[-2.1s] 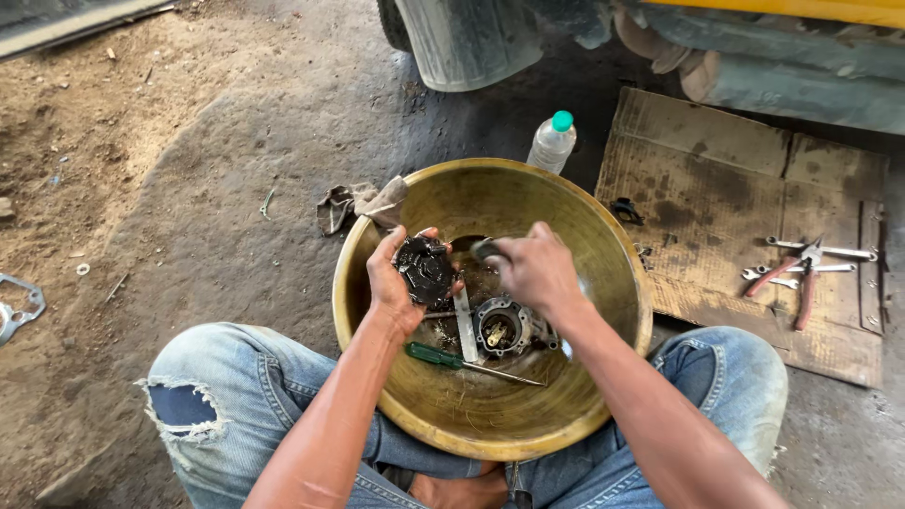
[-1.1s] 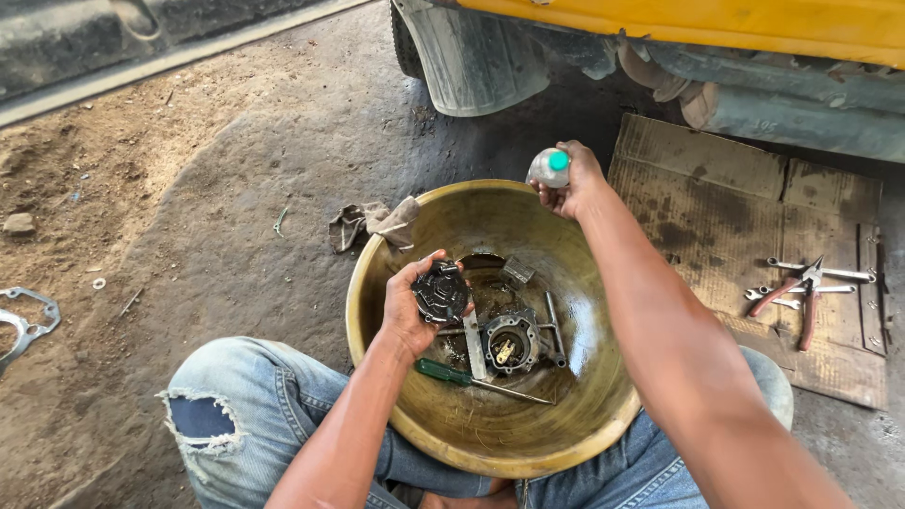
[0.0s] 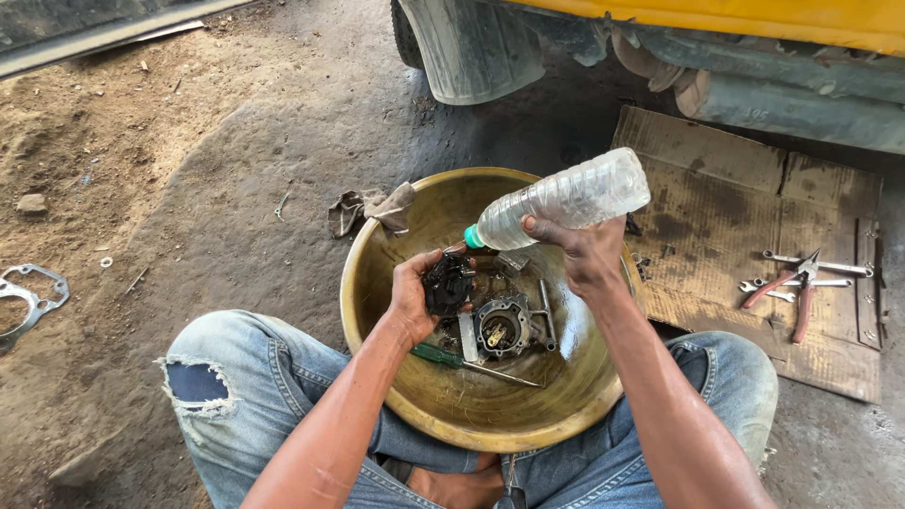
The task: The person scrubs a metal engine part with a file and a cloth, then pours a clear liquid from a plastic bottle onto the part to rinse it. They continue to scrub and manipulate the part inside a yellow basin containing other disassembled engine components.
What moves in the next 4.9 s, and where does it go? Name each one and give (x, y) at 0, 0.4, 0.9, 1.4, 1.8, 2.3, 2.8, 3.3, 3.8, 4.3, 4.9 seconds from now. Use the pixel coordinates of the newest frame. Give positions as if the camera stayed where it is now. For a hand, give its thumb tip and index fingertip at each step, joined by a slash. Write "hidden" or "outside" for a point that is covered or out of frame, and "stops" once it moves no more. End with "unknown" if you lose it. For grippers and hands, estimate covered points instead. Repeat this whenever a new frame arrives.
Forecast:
round black cover with flat grey face: (447, 286) (442, 282) (439, 287) (424, 280) (425, 278) (434, 270) (442, 266) (446, 268) (445, 264) stops
left hand: (435, 252)/(463, 249) (430, 251)/(458, 250) (434, 245)/(447, 262) (415, 236)/(450, 246) (410, 238)/(453, 242) (398, 232)/(432, 252) (419, 237)/(447, 250) (428, 239)/(450, 247) (433, 243)/(447, 248) (421, 235)/(441, 245) (438, 242)/(441, 237)
right hand: (527, 225)/(560, 187) (519, 238)/(555, 189) (519, 235)/(552, 198) (534, 226)/(571, 186) (536, 222)/(574, 184) (538, 220)/(593, 182) (536, 224)/(577, 181) (523, 235)/(568, 191) stops

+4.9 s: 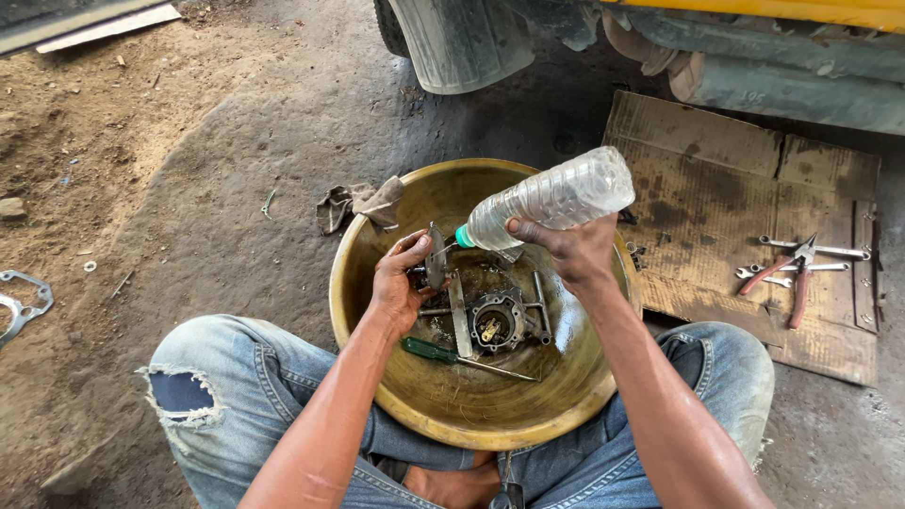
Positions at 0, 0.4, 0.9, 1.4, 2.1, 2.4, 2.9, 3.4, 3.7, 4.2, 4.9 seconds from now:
clear plastic bottle with green cap: (549, 199) (549, 200) (564, 193) (562, 192) (562, 191) (564, 190) (562, 194) (564, 191) (560, 191) (559, 193) (571, 185)
round black cover with flat grey face: (434, 257) (430, 258) (429, 248) (417, 259) (414, 259) (415, 260) (415, 262) stops
left hand: (426, 239)/(429, 233) (404, 227)/(427, 231) (444, 266)/(436, 224) (391, 236)/(429, 220) (395, 228)/(423, 225) (397, 235)/(427, 224) (405, 244)/(427, 227) (386, 256)/(429, 226) (398, 231)/(430, 237) stops
right hand: (513, 225)/(551, 185) (515, 226)/(548, 185) (533, 210)/(573, 172) (529, 216)/(569, 169) (526, 212)/(562, 173) (529, 214)/(567, 172) (526, 216)/(560, 175) (531, 216)/(564, 170) (533, 214)/(564, 170) (528, 214)/(571, 169) (533, 206)/(573, 167)

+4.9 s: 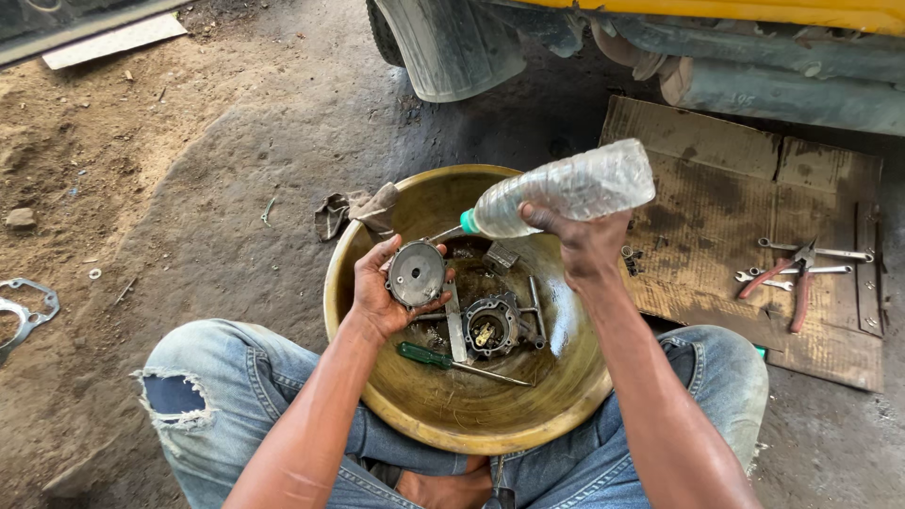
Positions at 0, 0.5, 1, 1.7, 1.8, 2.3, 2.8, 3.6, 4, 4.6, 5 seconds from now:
clear plastic bottle with green cap: (561, 189) (554, 193) (562, 189) (558, 196) (556, 197) (565, 194) (565, 193) (567, 192) (579, 195) (531, 131) (521, 137)
round black cover with flat grey face: (416, 273) (425, 274) (433, 270) (441, 254) (441, 258) (457, 256) (452, 261) (456, 258) (441, 249) (428, 240) (420, 238)
left hand: (395, 234)/(439, 243) (410, 252)/(419, 249) (406, 251)/(416, 254) (434, 251)/(429, 232) (443, 251)/(429, 241) (451, 247)/(448, 250) (431, 260)/(428, 251) (450, 216)/(479, 241) (451, 218)/(450, 240) (433, 208)/(432, 225) (422, 206)/(424, 222)
right hand: (524, 210)/(563, 171) (524, 216)/(561, 168) (532, 212)/(572, 168) (532, 211)/(574, 166) (526, 214)/(559, 172) (530, 208)/(566, 170) (523, 213)/(557, 175) (563, 183)/(557, 185) (591, 172)/(563, 191) (545, 115)/(517, 119) (557, 111)/(509, 141)

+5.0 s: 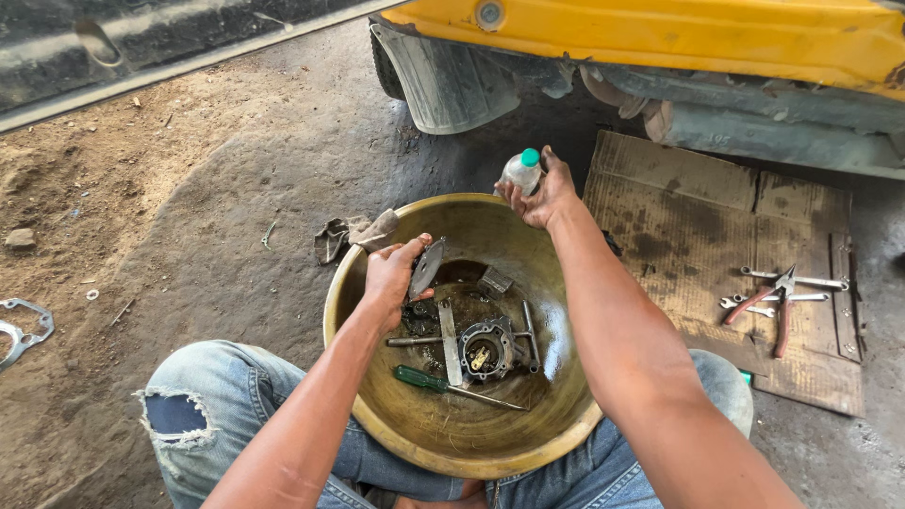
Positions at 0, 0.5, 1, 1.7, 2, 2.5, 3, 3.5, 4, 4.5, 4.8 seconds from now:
clear plastic bottle with green cap: (520, 174) (499, 183) stops
round black cover with flat grey face: (426, 267) (439, 266) (446, 279) (509, 234) (656, 212) stops
small dark scrubbing cloth: hidden hidden hidden hidden hidden hidden (486, 294) (487, 283) (471, 281) (445, 301) (462, 285)
small round metal cap: hidden hidden hidden hidden hidden hidden hidden (427, 313) (423, 298) (436, 311) (444, 306)
left hand: (425, 236)/(427, 250) (442, 230)/(440, 248) (456, 244)/(449, 270) (492, 225)/(500, 226) (486, 230)/(489, 228) (396, 304)/(394, 299) (414, 302)/(417, 290) (412, 320)/(415, 307) (401, 277)/(420, 279) (431, 287)/(442, 285) (430, 287)/(449, 278)
right hand: (552, 147)/(506, 173) (542, 170)/(537, 184) (544, 230)/(544, 226) (573, 224)/(568, 226) (562, 238)/(558, 240) (459, 257)/(464, 247) (485, 306)/(484, 292) (496, 298)/(500, 269) (484, 288)/(472, 273) (435, 313)/(430, 295) (444, 299)/(440, 286)

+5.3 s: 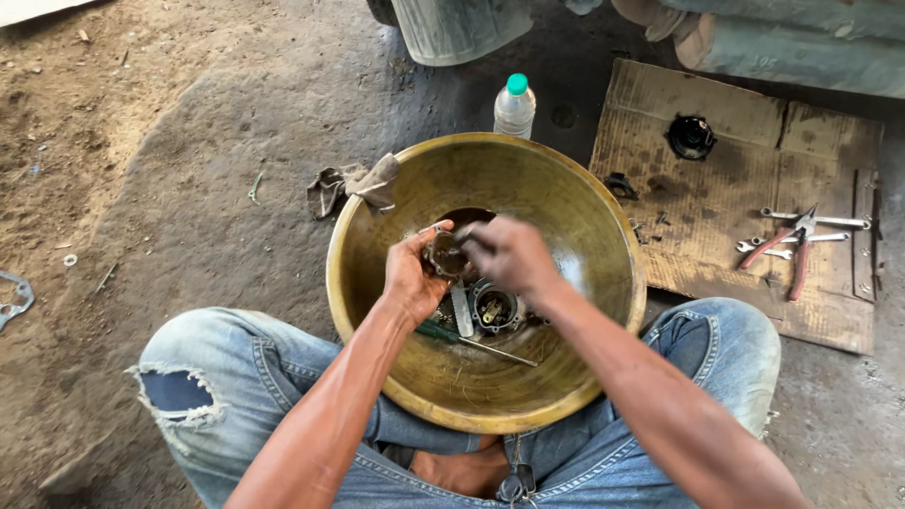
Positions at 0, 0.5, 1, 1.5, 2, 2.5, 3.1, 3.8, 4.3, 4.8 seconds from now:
small dark scrubbing cloth: (471, 238) (488, 226) (465, 205) (428, 200) (448, 186) (540, 229) (539, 234) (536, 250) hidden hidden
small round metal cap: (447, 254) (427, 253) (430, 256) (427, 261) (433, 253) (402, 249) (456, 240) stops
metal engine housing with brass lever: (495, 305) (495, 305) (495, 305) (495, 305) (495, 305) (495, 305) (495, 305) (465, 283) (428, 241) (433, 243)
metal T-handle wrench: (468, 295) (468, 295) (468, 295) (468, 295) (468, 295) (468, 295) (468, 295) (468, 295) (495, 292) (535, 299)
left hand: (429, 232)/(447, 225) (402, 236)/(435, 235) (404, 219)/(437, 223) (414, 219)/(453, 222) (429, 226)/(450, 224) (404, 238)/(442, 233) (428, 254)/(425, 241) (478, 301)/(462, 243) (399, 222)/(443, 232) (402, 219)/(442, 228)
right hand: (467, 250)/(463, 242) (489, 240)/(481, 222) (452, 226)/(449, 209) (431, 220)/(415, 214) (441, 206)/(429, 194) (523, 246)/(523, 231) (526, 254)/(529, 235) (542, 266)/(537, 254) (502, 284)/(525, 286) (547, 251)/(550, 236)

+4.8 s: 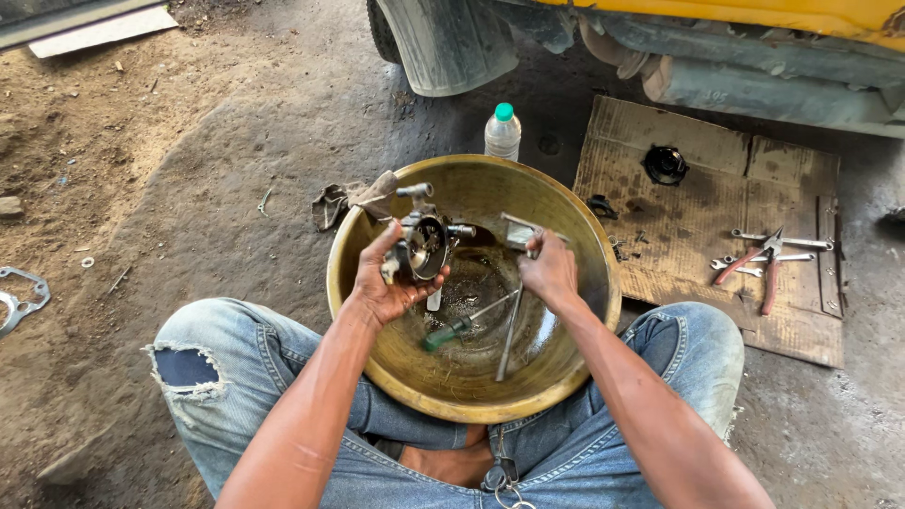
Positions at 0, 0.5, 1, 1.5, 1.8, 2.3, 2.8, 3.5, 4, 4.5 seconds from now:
metal engine housing with brass lever: (423, 246) (440, 270) (443, 273) (438, 265) stops
metal T-handle wrench: (515, 300) (543, 269) (538, 252) (541, 280) (527, 284) (525, 274) (525, 270) (520, 275) (531, 256) (526, 280)
left hand: (395, 224)/(431, 236) (459, 297)/(421, 240) (469, 300)/(427, 248) (463, 291)/(425, 247) (461, 286)/(424, 241) stops
right hand: (528, 262)/(531, 249) (526, 223)/(524, 204) (525, 247)/(513, 247) (517, 268)/(504, 258) (507, 273)/(493, 260) (522, 263)/(509, 246) (523, 263)/(507, 239) (525, 260)/(507, 242) (528, 254)/(514, 242) (527, 267)/(514, 259)

